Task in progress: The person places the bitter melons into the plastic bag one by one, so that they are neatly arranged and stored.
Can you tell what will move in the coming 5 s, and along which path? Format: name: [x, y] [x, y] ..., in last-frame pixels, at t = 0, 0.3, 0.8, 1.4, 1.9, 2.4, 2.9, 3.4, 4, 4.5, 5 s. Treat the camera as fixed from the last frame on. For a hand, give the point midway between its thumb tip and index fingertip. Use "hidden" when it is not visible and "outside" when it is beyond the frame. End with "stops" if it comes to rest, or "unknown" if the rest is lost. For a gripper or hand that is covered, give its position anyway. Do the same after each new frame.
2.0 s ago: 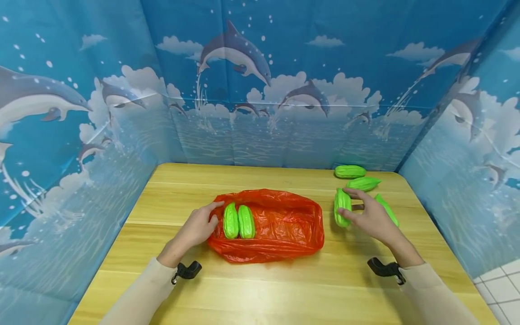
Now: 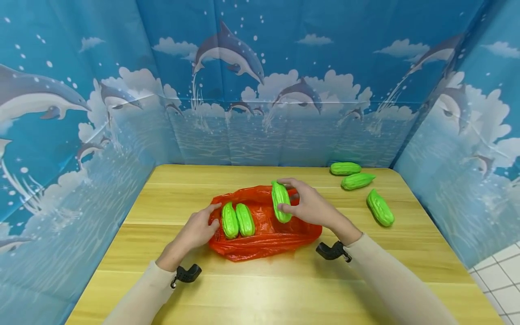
green bitter melon: [281, 202] [277, 205] [269, 212] [263, 215] stops
right hand: [285, 193] [279, 196] [270, 204] [264, 208] [266, 208] [269, 205] [279, 199] [291, 196] [314, 188] [336, 183] [353, 185]

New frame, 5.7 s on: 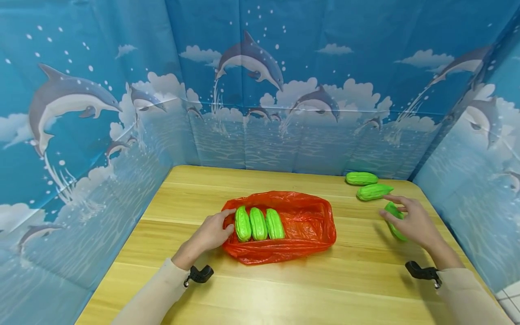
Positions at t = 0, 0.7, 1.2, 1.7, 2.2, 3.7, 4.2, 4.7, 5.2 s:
green bitter melon: [395, 221] [394, 221] [394, 221] [393, 221] [384, 222] [361, 220] [355, 218] [351, 215] [346, 212]
right hand: [390, 204] [399, 210] [398, 212] [398, 212] [387, 212] [364, 211] [359, 209] [353, 206] [351, 203]

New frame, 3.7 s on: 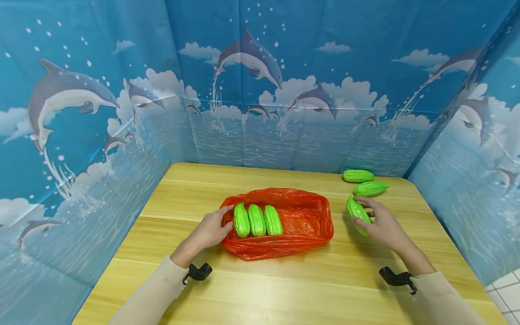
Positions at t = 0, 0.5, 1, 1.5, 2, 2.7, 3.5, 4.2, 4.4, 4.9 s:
green bitter melon: [358, 215] [354, 213] [350, 210] [345, 208] [338, 206] [318, 204] [304, 207] [296, 211] [295, 212] [293, 214]
right hand: [360, 208] [356, 206] [351, 202] [348, 200] [341, 199] [320, 198] [306, 200] [298, 202] stops

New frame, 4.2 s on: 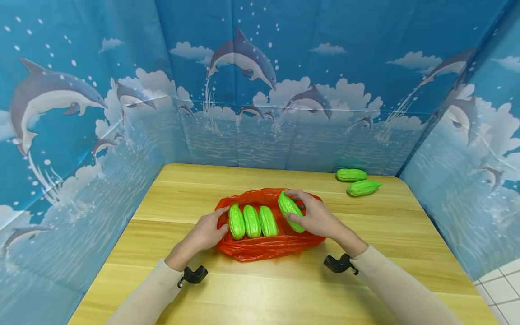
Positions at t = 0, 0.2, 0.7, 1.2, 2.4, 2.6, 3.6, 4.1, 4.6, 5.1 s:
right hand: [293, 203] [292, 204] [291, 204] [291, 203] [307, 191] [313, 186] [355, 177] [367, 180] stops

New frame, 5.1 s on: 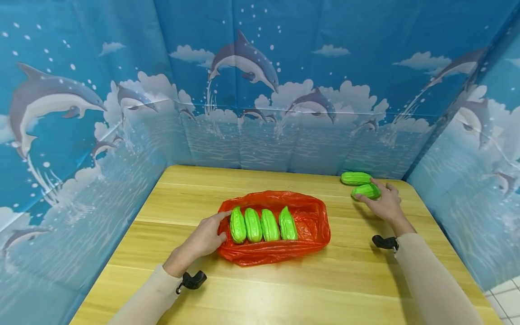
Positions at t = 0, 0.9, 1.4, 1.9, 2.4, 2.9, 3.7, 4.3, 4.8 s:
green bitter melon: [366, 192] [367, 201] [367, 203] [363, 205] [356, 200] [346, 197] [333, 195] [322, 199] [309, 202]
left hand: [237, 223] [236, 222] [235, 219] [233, 213] [230, 217] [233, 215] [239, 214] [244, 214] [244, 215]
right hand: [374, 185] [368, 194] [371, 194] [366, 195] [358, 192] [348, 190] [336, 190] [324, 191] [312, 194]

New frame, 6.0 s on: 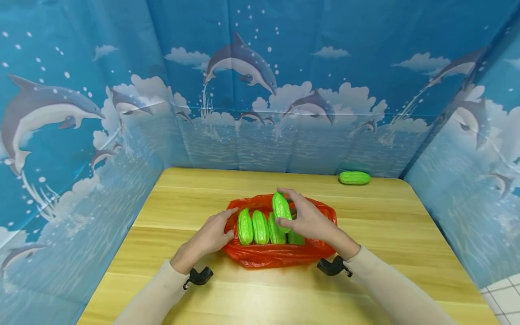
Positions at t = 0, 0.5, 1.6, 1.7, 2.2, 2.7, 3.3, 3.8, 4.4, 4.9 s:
green bitter melon: [282, 212] [275, 218] [270, 222] stops
right hand: [284, 204] [278, 210] [279, 213] [281, 211] [293, 197] [312, 182] [331, 175] [346, 175] [356, 175] [356, 177]

